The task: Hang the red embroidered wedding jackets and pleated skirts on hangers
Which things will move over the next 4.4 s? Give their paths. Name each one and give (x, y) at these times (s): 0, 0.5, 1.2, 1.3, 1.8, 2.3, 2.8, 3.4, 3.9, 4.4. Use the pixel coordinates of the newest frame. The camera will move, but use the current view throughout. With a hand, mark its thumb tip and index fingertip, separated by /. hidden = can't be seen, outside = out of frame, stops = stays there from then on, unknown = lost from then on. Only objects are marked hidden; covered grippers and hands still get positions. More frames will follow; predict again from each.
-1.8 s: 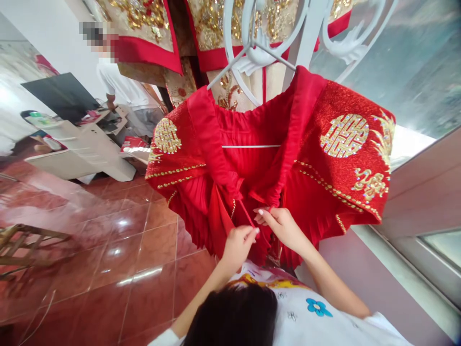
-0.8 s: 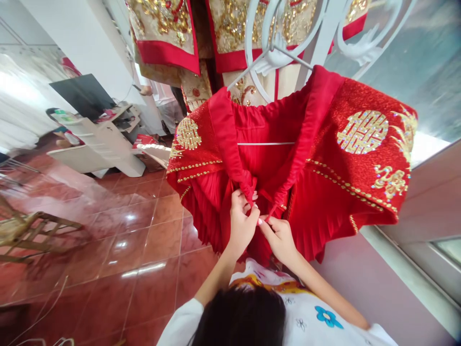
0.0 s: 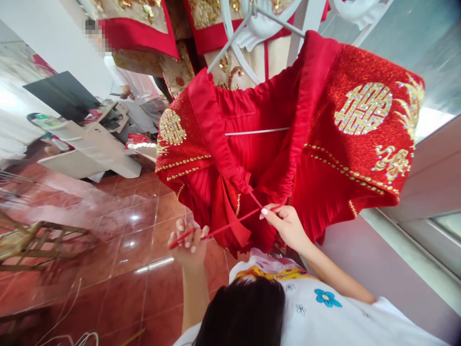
left hand: (182, 226)/(195, 227) (268, 206)/(268, 212) (216, 163)/(208, 152) (242, 166)/(232, 154) (233, 163)/(238, 153) (215, 134)/(202, 144) (197, 111)/(200, 109) (262, 122)/(258, 131) (267, 124)/(252, 133) (229, 139)/(229, 142)
right hand: (262, 209)/(259, 222) (259, 216)/(268, 226) (308, 163)/(296, 159) (304, 167)/(298, 162) (273, 150)/(272, 152) (302, 134)/(315, 144) (282, 136)/(275, 136) (262, 109)/(248, 118) (260, 120)/(246, 127) (289, 126)/(292, 127)

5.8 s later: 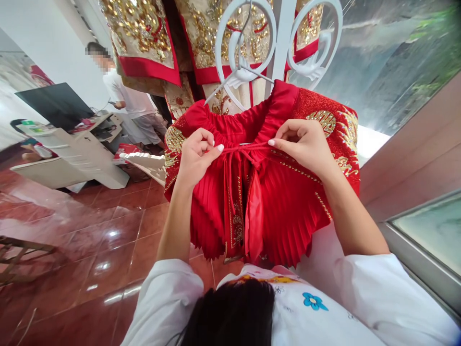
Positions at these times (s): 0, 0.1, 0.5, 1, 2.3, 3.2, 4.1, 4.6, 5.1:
red pleated skirt with gold embroidery: (252, 173) (252, 173) (254, 169) (257, 162) (257, 168) (252, 172) (256, 174) (247, 178) (247, 177)
left hand: (227, 147)/(213, 148) (225, 147)/(211, 151) (240, 192)/(239, 186) (243, 197)/(237, 191) (242, 214)/(244, 216) (194, 120)/(196, 99) (156, 125)/(174, 137) (170, 120)/(177, 120) (178, 109)/(177, 132)
right hand: (265, 144)/(274, 145) (267, 144)/(277, 146) (250, 197)/(244, 192) (254, 198)/(253, 189) (236, 182)/(237, 189) (306, 104)/(309, 108) (363, 94)/(340, 126) (352, 85)/(333, 98) (309, 106)/(307, 124)

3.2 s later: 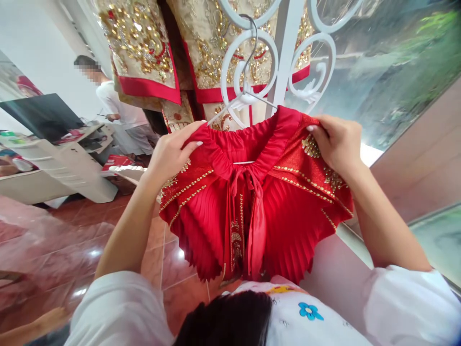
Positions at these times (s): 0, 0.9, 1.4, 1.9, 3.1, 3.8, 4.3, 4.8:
red pleated skirt with gold embroidery: (252, 187) (257, 190) (249, 194) (250, 193) (247, 202) stops
left hand: (197, 140)/(199, 120) (155, 145)/(173, 155) (172, 140)/(177, 138) (181, 130)/(178, 151) outside unknown
right hand: (307, 126)/(309, 128) (359, 118)/(338, 145) (349, 111)/(330, 120) (311, 129)/(308, 143) unknown

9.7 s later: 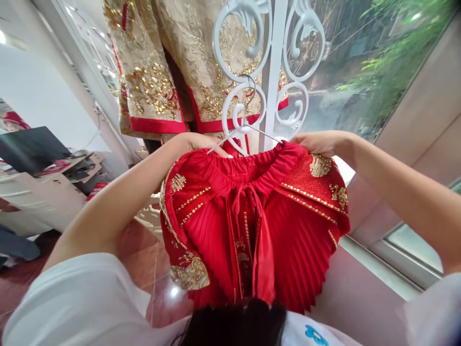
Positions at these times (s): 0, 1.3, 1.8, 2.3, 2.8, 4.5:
red pleated skirt with gold embroidery: (254, 216) (254, 216) (254, 216) (275, 216) (265, 225) (274, 218)
red jacket with gold phoenix embroidery: (180, 226) (171, 211) (183, 203) (205, 190) (209, 173) (220, 160)
left hand: (229, 161)/(233, 162) (189, 162)/(184, 168) (184, 162)/(182, 171) (255, 180)/(256, 182) (317, 171)/(304, 157) (324, 162)/(306, 143)
right hand: (281, 158)/(287, 155) (283, 159)/(287, 156) (298, 147)/(290, 146) (309, 149)/(303, 148) (316, 143)/(311, 139) (376, 188)/(369, 196)

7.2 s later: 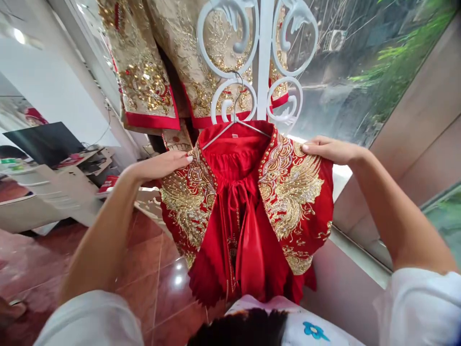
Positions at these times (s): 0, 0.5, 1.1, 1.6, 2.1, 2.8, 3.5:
left hand: (196, 159)/(199, 169) (197, 165)/(200, 163) (202, 215)/(200, 221) (254, 220)/(250, 225) (207, 187)/(204, 196) (177, 176)/(179, 170) (226, 232)/(208, 224)
right hand: (298, 152)/(297, 164) (305, 148)/(306, 148) (274, 206)/(275, 201) (263, 209)/(273, 218) (301, 188)/(299, 191) (324, 193)/(319, 194) (275, 224)/(288, 219)

